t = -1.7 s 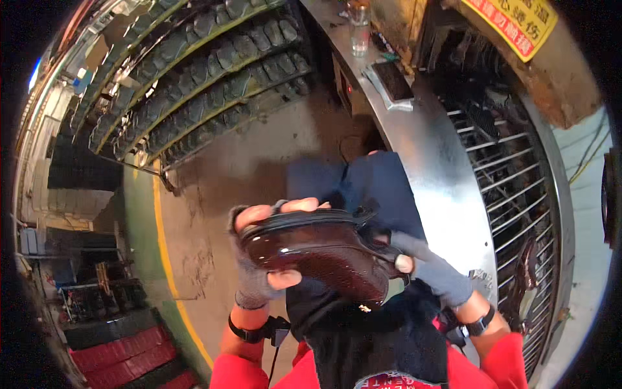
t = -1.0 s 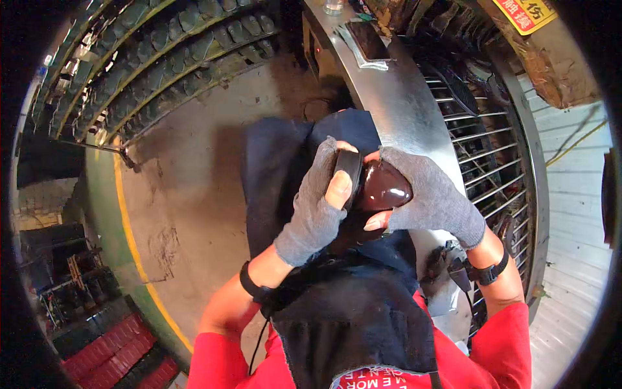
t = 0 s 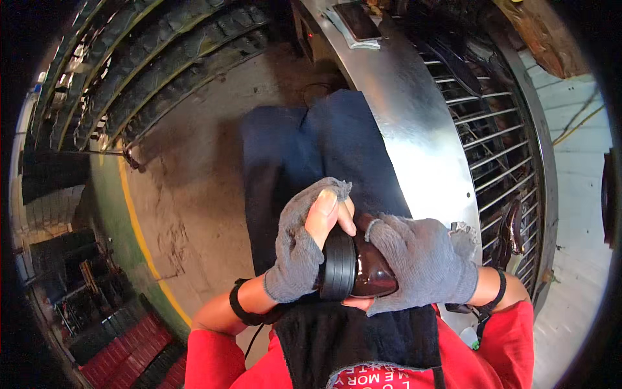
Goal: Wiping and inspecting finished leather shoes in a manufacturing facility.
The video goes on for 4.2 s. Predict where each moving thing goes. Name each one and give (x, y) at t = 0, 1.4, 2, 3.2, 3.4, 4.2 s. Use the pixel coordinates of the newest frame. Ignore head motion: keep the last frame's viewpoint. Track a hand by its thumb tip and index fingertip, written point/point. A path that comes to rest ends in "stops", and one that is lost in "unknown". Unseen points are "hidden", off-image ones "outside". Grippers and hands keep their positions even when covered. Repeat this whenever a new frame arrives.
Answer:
glossy burgundy leather shoe: (364, 265) (308, 202) (314, 204) (308, 196) (300, 183) (298, 191)
left hand: (328, 193)/(345, 231) (244, 156)/(318, 150) (245, 162)/(308, 150) (246, 150)/(308, 151) (248, 147)/(301, 149) (262, 192)/(260, 151)
right hand: (361, 308)/(369, 234) (348, 237)/(365, 228) (350, 203)/(352, 199) (345, 220)/(361, 199) (330, 302)/(337, 274) (305, 195)/(307, 106)

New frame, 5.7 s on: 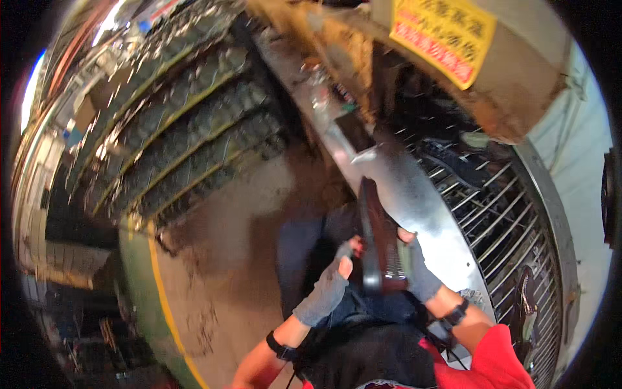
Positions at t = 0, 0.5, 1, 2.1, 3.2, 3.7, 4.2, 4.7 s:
glossy burgundy leather shoe: (381, 238) hidden hidden hidden (502, 305) stops
glossy burgundy leather shoe: hidden (523, 147) (523, 147) (488, 172) (393, 271) (333, 289) (325, 301) (321, 310)
black rubber shoe sole: (452, 163) (452, 163) (446, 175) (359, 265) (345, 283) (300, 251) (306, 277) (297, 284)
left hand: (345, 255)/(355, 239) (336, 259)/(342, 260) (342, 259)/(348, 255) (351, 281)/(351, 272) (351, 240)/(346, 222) (261, 224)/(301, 201) (280, 240)/(324, 215) (336, 314)/(316, 239)
right hand: (399, 228)/(369, 232) (496, 251)/(509, 227) (443, 184)/(452, 191) (501, 166)/(494, 167) (420, 263)/(394, 260) (371, 261)/(341, 269) (372, 270)/(340, 280) (365, 288)/(334, 294)

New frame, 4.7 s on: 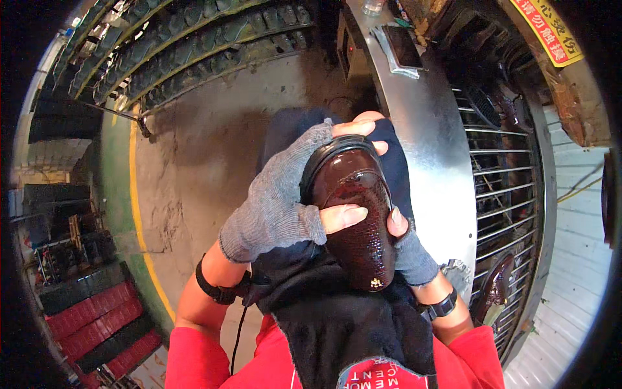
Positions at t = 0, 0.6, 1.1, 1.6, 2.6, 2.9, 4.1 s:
glossy burgundy leather shoe: (354, 214) (334, 217) (395, 198) (376, 252) (369, 250) (351, 285) (340, 221)
black rubber shoe sole: (313, 175) (328, 172) (365, 186) (348, 240) (334, 251) hidden (360, 151)
left hand: (363, 227)/(359, 123) (269, 264)/(265, 144) (370, 198)/(373, 162) (360, 269)/(358, 200) (341, 185)/(356, 209) (325, 182)/(328, 155) (295, 207)/(320, 158)
right hand: (395, 206)/(343, 206) (433, 214)/(398, 204) (385, 241)/(390, 175) (361, 283)/(375, 217) (368, 274)/(377, 229) (354, 322)/(349, 250) (345, 237)/(374, 148)

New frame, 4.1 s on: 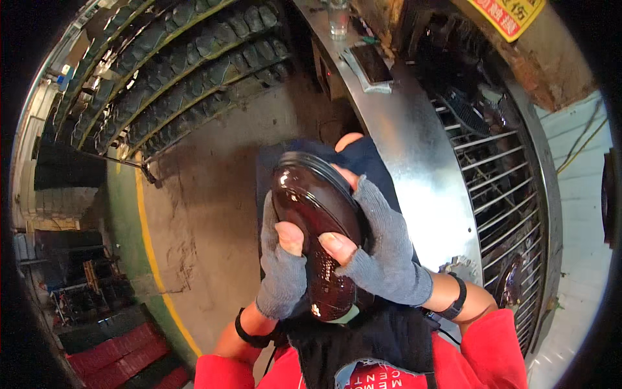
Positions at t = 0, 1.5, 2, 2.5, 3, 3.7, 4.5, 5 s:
glossy burgundy leather shoe: (319, 233) (326, 181) (343, 159) (509, 236) (510, 258) stops
glossy burgundy leather shoe: hidden hidden hidden (497, 119) (497, 119) (495, 130) (491, 148) (485, 152)
black rubber shoe sole: (326, 170) (310, 178) (321, 157) (491, 229) hidden hidden hidden hidden
black rubber shoe sole: (465, 112) (465, 112) (465, 112) (465, 112) (469, 115) (384, 188) (345, 201) (345, 208)
left hand: (276, 226)/(299, 183) (306, 186)/(310, 166) (313, 184)/(323, 170) (334, 208)/(341, 204) (333, 199)/(338, 200) (387, 201)/(392, 190) (355, 204)/(355, 201) (351, 202)/(350, 198)
right hand: (322, 245)/(335, 166) (350, 181)/(333, 175) (362, 164)/(344, 156) (509, 232)/(512, 226) (453, 146)/(463, 142) (432, 117)/(429, 109) (501, 181)/(497, 167) (484, 165)/(486, 163)

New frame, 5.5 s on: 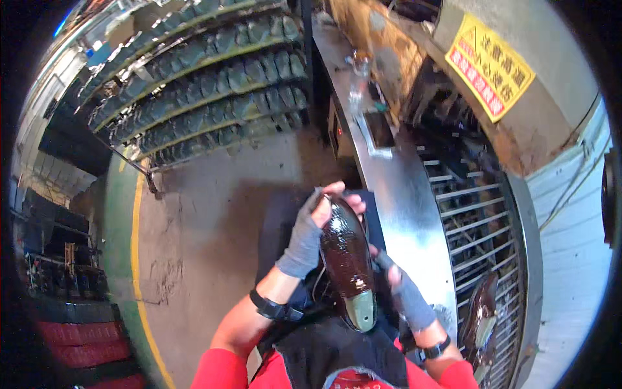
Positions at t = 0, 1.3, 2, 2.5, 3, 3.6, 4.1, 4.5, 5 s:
glossy burgundy leather shoe: (347, 258) (339, 256) (331, 270) (372, 265) (368, 259) (358, 305) (353, 323) (351, 269) (317, 260)
black rubber shoe sole: (323, 255) (317, 238) (329, 231) (364, 241) (346, 252) (341, 292) (335, 309) (332, 275) (346, 249)
left hand: (328, 199)/(341, 183) (307, 188)/(343, 181) (333, 280)/(314, 211) (290, 284)/(342, 235) (346, 259)/(347, 229) (333, 293)/(343, 286) (342, 274)/(351, 286) (315, 228)/(337, 245) (276, 218)/(318, 220)
right hand: (393, 268)/(367, 244) (371, 249)/(343, 251) (353, 276)/(335, 280) (425, 242)/(409, 229) (358, 292)/(365, 245) (347, 347)/(359, 284) (350, 357)/(363, 309) (387, 235)/(360, 246) (297, 369)/(292, 346)

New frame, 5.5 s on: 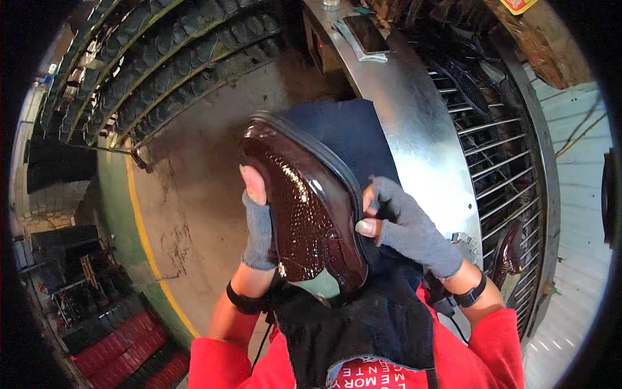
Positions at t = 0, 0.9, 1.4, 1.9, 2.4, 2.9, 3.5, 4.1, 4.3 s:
glossy burgundy leather shoe: (306, 209) (308, 215) (322, 216) (346, 212) (340, 163) (329, 135) (289, 118) (273, 125) (276, 138)
black rubber shoe sole: (342, 175) (334, 160) (310, 136) (316, 218) (313, 192) (302, 128) (330, 97) (321, 107) (316, 122)
left hand: (236, 169)/(298, 159) (227, 196)/(312, 167) (307, 222)/(270, 167) (292, 95)/(324, 114) (330, 120)/(293, 76) (311, 156)/(314, 146) (259, 134)/(329, 105) (259, 166)/(303, 125) unknown
right hand: (360, 217)/(361, 215) (314, 224)/(330, 141) (329, 212)/(329, 134) (371, 179)/(330, 191) (350, 171)/(343, 153) (340, 141)/(333, 132) (375, 137)/(338, 109) (355, 135)/(304, 142) (353, 162)/(313, 155)

